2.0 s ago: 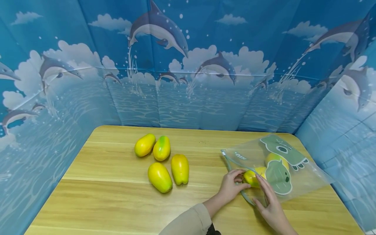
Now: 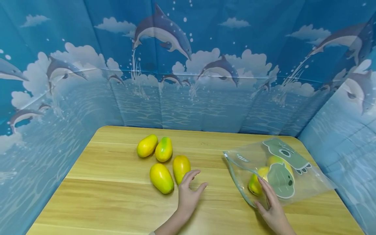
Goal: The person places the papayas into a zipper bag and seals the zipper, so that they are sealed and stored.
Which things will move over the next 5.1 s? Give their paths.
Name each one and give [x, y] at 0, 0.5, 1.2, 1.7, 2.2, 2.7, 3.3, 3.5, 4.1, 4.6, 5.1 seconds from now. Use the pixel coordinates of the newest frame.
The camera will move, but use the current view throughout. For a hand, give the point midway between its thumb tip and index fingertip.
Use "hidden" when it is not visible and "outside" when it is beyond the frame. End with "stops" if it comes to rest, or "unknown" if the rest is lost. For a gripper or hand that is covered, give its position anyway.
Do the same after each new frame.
yellow papaya: [162, 178] [162, 178] [162, 178] [161, 179] [158, 178] [157, 176] [160, 172] [162, 170] [182, 167] [201, 171] [219, 177]
left hand: [210, 177] [188, 180] [171, 182] [168, 180] [163, 180] [161, 179] [163, 176] [166, 175] [185, 171] [205, 175] [223, 180]

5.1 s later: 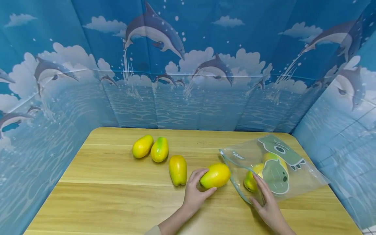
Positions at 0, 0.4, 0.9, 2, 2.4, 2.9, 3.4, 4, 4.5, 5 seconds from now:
yellow papaya: [215, 176] [225, 178] [231, 179] [241, 183] [243, 182] [245, 181] [249, 181] [252, 181] stops
left hand: [218, 179] [228, 180] [235, 180] [246, 183] [247, 181] [248, 182] [249, 182] [254, 182] stops

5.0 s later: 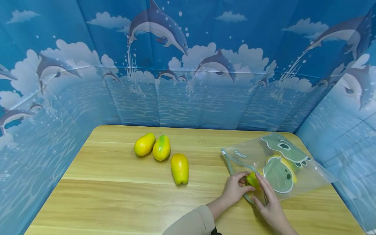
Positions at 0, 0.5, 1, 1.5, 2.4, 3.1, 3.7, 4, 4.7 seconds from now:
yellow papaya: [258, 180] [263, 193] stops
yellow papaya: [180, 168] [180, 168] [180, 168] [180, 168] [179, 171] [178, 168] [183, 169] [191, 169] [215, 172]
left hand: [260, 181] [249, 180] [233, 178] [210, 174] [183, 173] [180, 172] [185, 171] [193, 171] [217, 173]

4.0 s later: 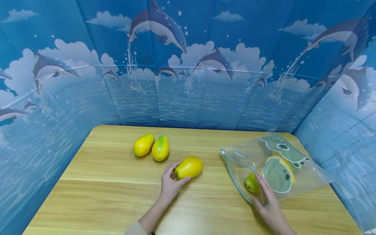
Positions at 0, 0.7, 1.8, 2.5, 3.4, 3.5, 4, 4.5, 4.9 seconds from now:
yellow papaya: [189, 168] [213, 171] [236, 174] [243, 176] [250, 170] stops
left hand: [192, 170] [216, 172] [240, 174] [246, 176] [252, 174] [251, 173] [251, 171] [251, 170] [244, 172]

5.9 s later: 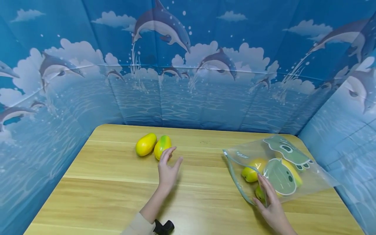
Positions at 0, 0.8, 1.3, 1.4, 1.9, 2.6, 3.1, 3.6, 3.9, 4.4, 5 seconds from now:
yellow papaya: [146, 144] [146, 144] [146, 144] [146, 144] [146, 144] [142, 142] [152, 136] [175, 141] [189, 149] [212, 166] [228, 177]
left hand: [185, 152] [148, 143] [149, 145] [149, 145] [150, 145] [147, 143] [156, 139] [178, 144] [191, 151] [215, 167] [232, 178]

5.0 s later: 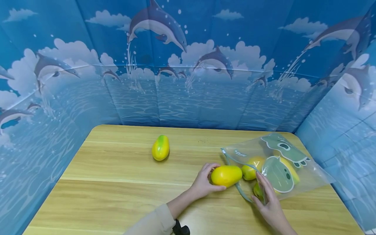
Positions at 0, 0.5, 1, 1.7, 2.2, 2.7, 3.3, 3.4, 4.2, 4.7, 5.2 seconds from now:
yellow papaya: [226, 176] [232, 178] [237, 176] [242, 173] [244, 169] [247, 165] [246, 161] stops
left hand: [230, 177] [235, 179] [240, 177] [246, 173] [245, 169] [249, 169] [248, 166] [248, 166] [239, 165] [211, 158] [179, 150]

